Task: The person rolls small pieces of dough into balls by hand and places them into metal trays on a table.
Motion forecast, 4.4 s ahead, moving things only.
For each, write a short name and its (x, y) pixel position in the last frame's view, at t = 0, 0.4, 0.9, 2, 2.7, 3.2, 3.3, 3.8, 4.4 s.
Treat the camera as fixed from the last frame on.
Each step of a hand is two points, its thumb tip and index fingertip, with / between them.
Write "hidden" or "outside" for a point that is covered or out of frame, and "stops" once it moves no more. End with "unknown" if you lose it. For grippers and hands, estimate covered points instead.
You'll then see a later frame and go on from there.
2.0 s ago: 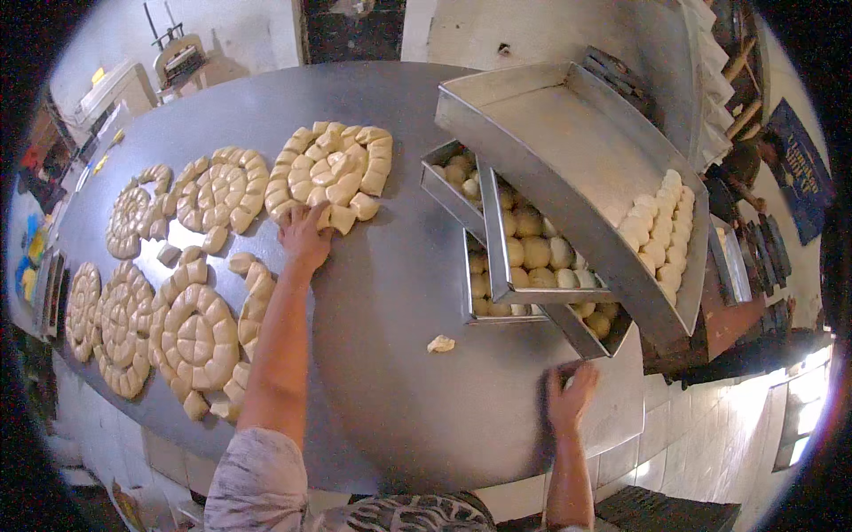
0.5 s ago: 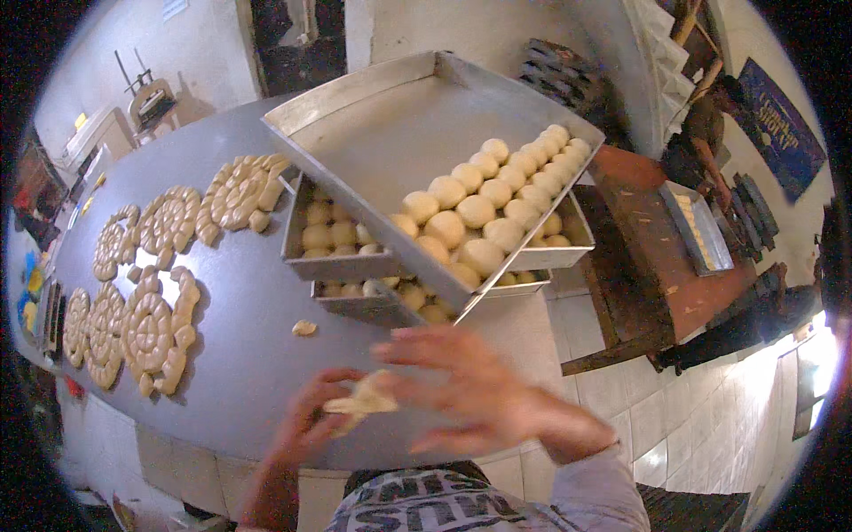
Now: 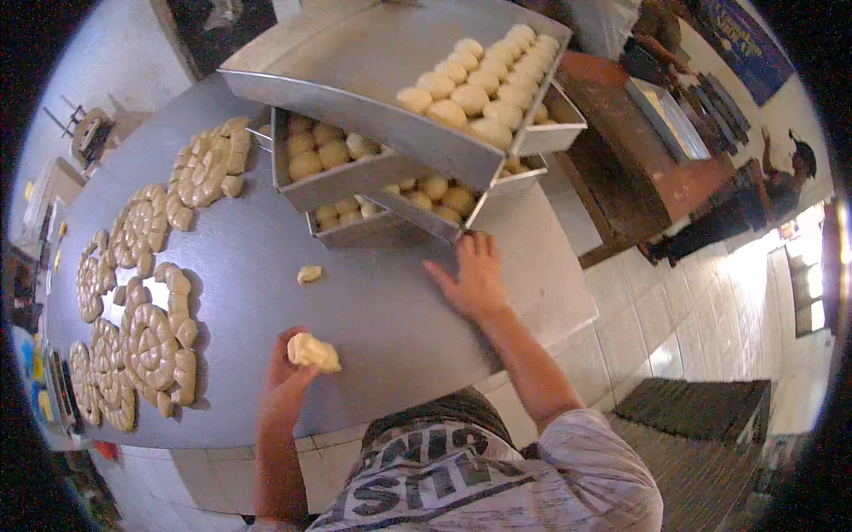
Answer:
small dough ball: (474, 270) (462, 277) (529, 245) (477, 40) stops
small dough ball: (324, 358) (339, 353) (370, 317) (423, 331) (461, 262) (541, 268) (569, 179) (483, 31) (483, 31)
small dough ball: (302, 348) (311, 349) (339, 319) (350, 332) (292, 354) (271, 338) (284, 338) (313, 351) (483, 284)
left hand: (314, 365)/(302, 335) (330, 357)/(318, 329) (357, 328)/(348, 303) (342, 339)/(334, 318) (317, 355)/(302, 357) (299, 329)/(283, 333) (302, 332)/(286, 338) (323, 341)/(308, 334) (237, 208)/(225, 193)
right hand: (440, 278)/(452, 256) (455, 265)/(466, 254) (508, 252)/(517, 237) (430, 353)/(410, 318) (454, 262)/(465, 249) (543, 266)/(543, 252) (579, 167)/(569, 159) outside (447, 278)/(466, 255)

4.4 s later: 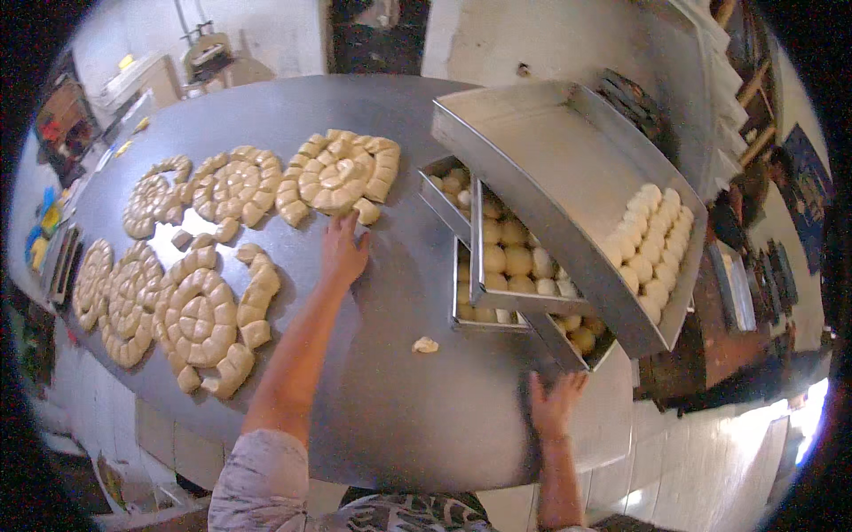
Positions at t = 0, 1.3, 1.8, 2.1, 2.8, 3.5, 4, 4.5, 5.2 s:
small dough ball: (555, 403) (649, 361) (660, 190) stops
small dough ball: (342, 215) (331, 319) (369, 394) (517, 421) (574, 419) (592, 389) (754, 267) (650, 177) (661, 185)
small dough ball: hidden hidden hidden hidden (302, 206) (331, 313) (368, 368) (363, 409) (524, 421)
left hand: (364, 235)/(356, 213) (356, 324)/(340, 313) (386, 386)/(376, 378) (502, 425)/(513, 413) (309, 215)/(307, 203) (352, 301)/(342, 300) (386, 362)/(374, 360) (383, 409)/(370, 406) (461, 391)/(465, 386)
right hand: (533, 391)/(556, 376) (664, 363)/(659, 350) (703, 162)/(700, 157) (554, 451)/(546, 427) (557, 417)/(572, 409) (568, 399)/(578, 392) (768, 275)/(772, 250) (661, 185)/(651, 169) (532, 404)/(526, 393)

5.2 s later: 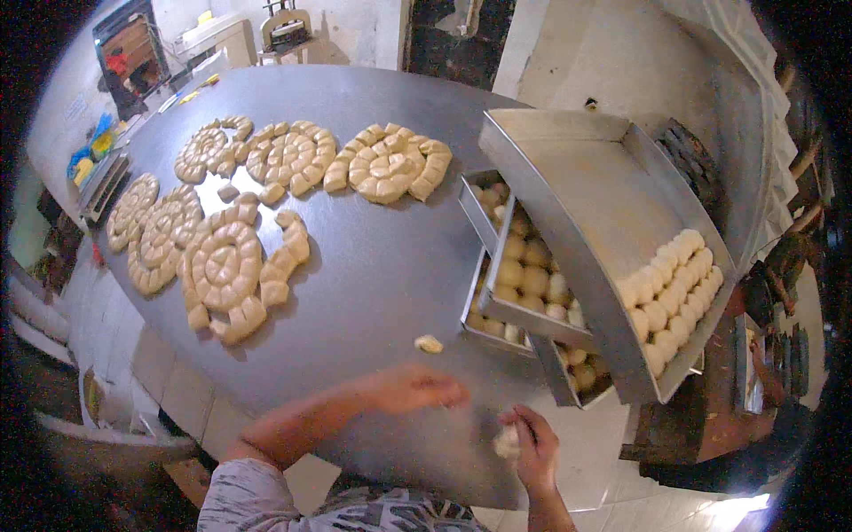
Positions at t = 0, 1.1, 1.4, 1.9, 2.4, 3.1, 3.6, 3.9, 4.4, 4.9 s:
small dough ball: (507, 442) (540, 425) (555, 441) (733, 224) (613, 283) stops
small dough ball: hidden (326, 236) (369, 326) (415, 376) (491, 432) (575, 411) (581, 448) (745, 256) (613, 264) (613, 264)
small dough ball: hidden (337, 220) (370, 306) (408, 374) (471, 425) (384, 374) (376, 369) (415, 403) (495, 436) (513, 449)
left hand: (453, 393)/(459, 391) (331, 219)/(336, 207) (373, 321)/(383, 302) (437, 396)/(428, 369) (478, 441)/(482, 427) (411, 398)/(404, 386) (411, 385)/(399, 376) (446, 404)/(433, 399) (494, 454)/(498, 438) (370, 195)/(357, 202)
right hand: (519, 426)/(516, 413) (540, 412)/(558, 409) (552, 431)/(562, 424) (713, 222)/(708, 203) (528, 459)/(532, 431) (566, 413)/(578, 411) (589, 453)/(597, 442) (778, 274)/(776, 246) (509, 465)/(509, 441) (504, 436)/(522, 425)

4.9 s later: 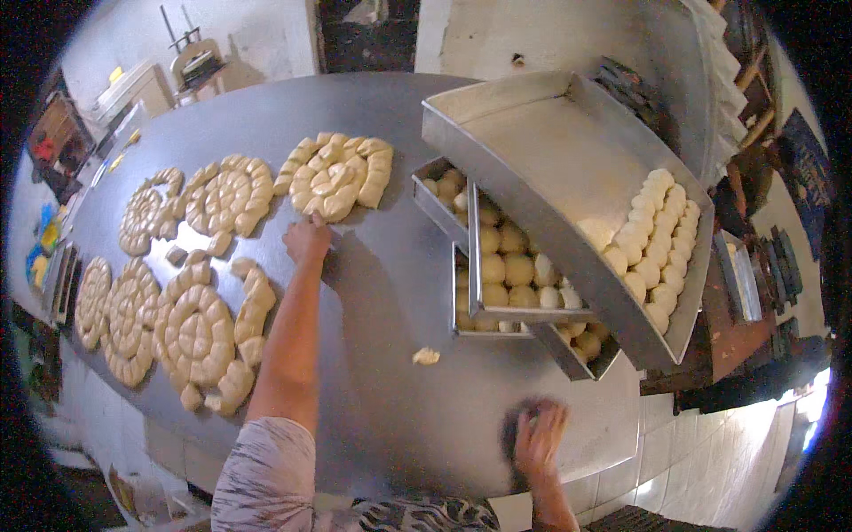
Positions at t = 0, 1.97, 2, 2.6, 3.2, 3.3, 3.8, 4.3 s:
small dough ball: (535, 428) (611, 226) stops
small dough ball: hidden (509, 438) (513, 439) (605, 386) (606, 390) (604, 382) (713, 173) (624, 215)
small dough ball: (311, 217) (483, 440) (469, 434) (378, 407) (456, 407) (467, 416) (475, 418) (527, 441)
left hand: (317, 214)/(307, 224) (488, 450)/(494, 436) (482, 446)/(487, 433) (417, 419)/(402, 416) (483, 425)/(475, 405) (499, 431)/(485, 422) (485, 414)/(483, 409) (480, 428)/(481, 413)
right hand: (523, 420)/(538, 405) (540, 470)/(542, 442) (538, 466)/(539, 438) (603, 380)/(614, 374) (601, 392)/(612, 380) (599, 385)/(610, 374) (709, 175)/(707, 160) (525, 448)/(523, 424)

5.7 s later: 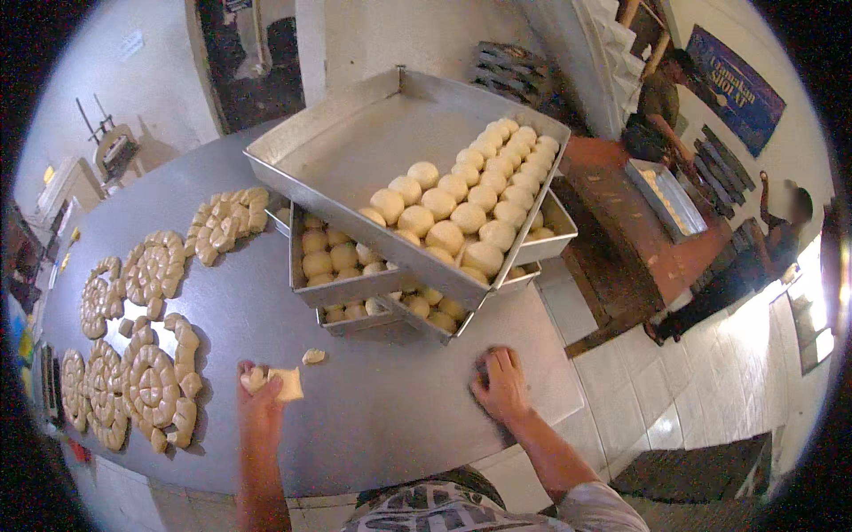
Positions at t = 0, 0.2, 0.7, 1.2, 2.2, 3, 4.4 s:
small dough ball: (495, 376) (541, 320) (439, 162) stops
small dough ball: (286, 384) (288, 414) (338, 416) (494, 395) (508, 357) (444, 148) (444, 148)
small dough ball: (254, 379) (258, 415) (304, 423) (293, 402) (347, 390) (341, 408) (525, 364)
left hand: (278, 382)/(255, 367) (275, 417)/(253, 404) (322, 426)/(304, 404) (276, 401)/(292, 386) (362, 396)/(349, 377) (308, 407)/(331, 398) (217, 278)/(209, 269)
right hand: (486, 370)/(492, 354) (540, 323)/(536, 308) (511, 129)/(509, 116) (494, 392)/(493, 366) (494, 361)/(500, 347) (473, 101)/(470, 97) (506, 353)/(520, 345)

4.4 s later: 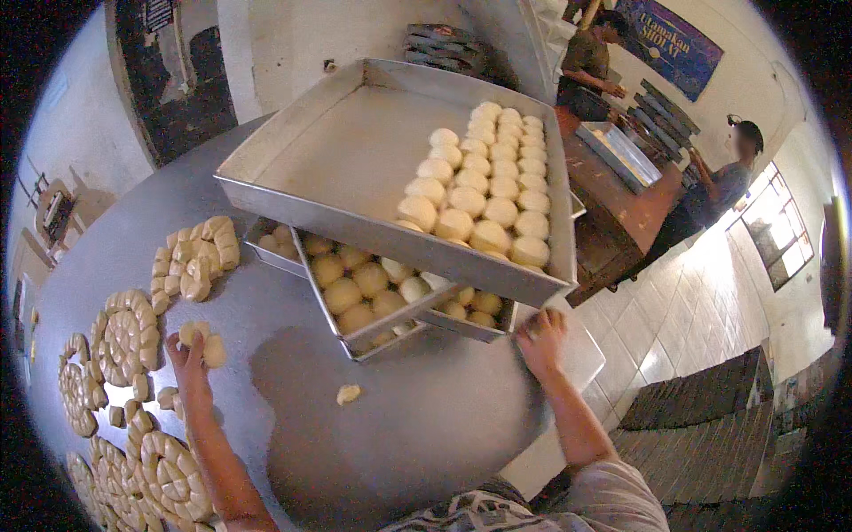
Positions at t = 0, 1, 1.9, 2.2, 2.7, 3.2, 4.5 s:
small dough ball: (537, 335) (459, 58) (449, 129) stops
small dough ball: (212, 351) (368, 460) (481, 411) (481, 351) (497, 364) (546, 234) (442, 113)
small dough ball: (193, 334) (365, 473) (392, 464) (348, 497) (344, 485) (356, 451) (493, 403)
left hand: (195, 337)/(181, 327) (375, 468)/(347, 465) (401, 466)/(395, 460) (370, 488)/(356, 500) (342, 482)/(337, 474) (369, 452)/(352, 456) (336, 488)/(336, 479)
right hand: (518, 330)/(529, 320) (455, 65)/(453, 52) (500, 429)/(480, 407) (463, 354)/(469, 335) (496, 373)/(501, 365) (565, 228)/(551, 205) (484, 410)/(488, 397)

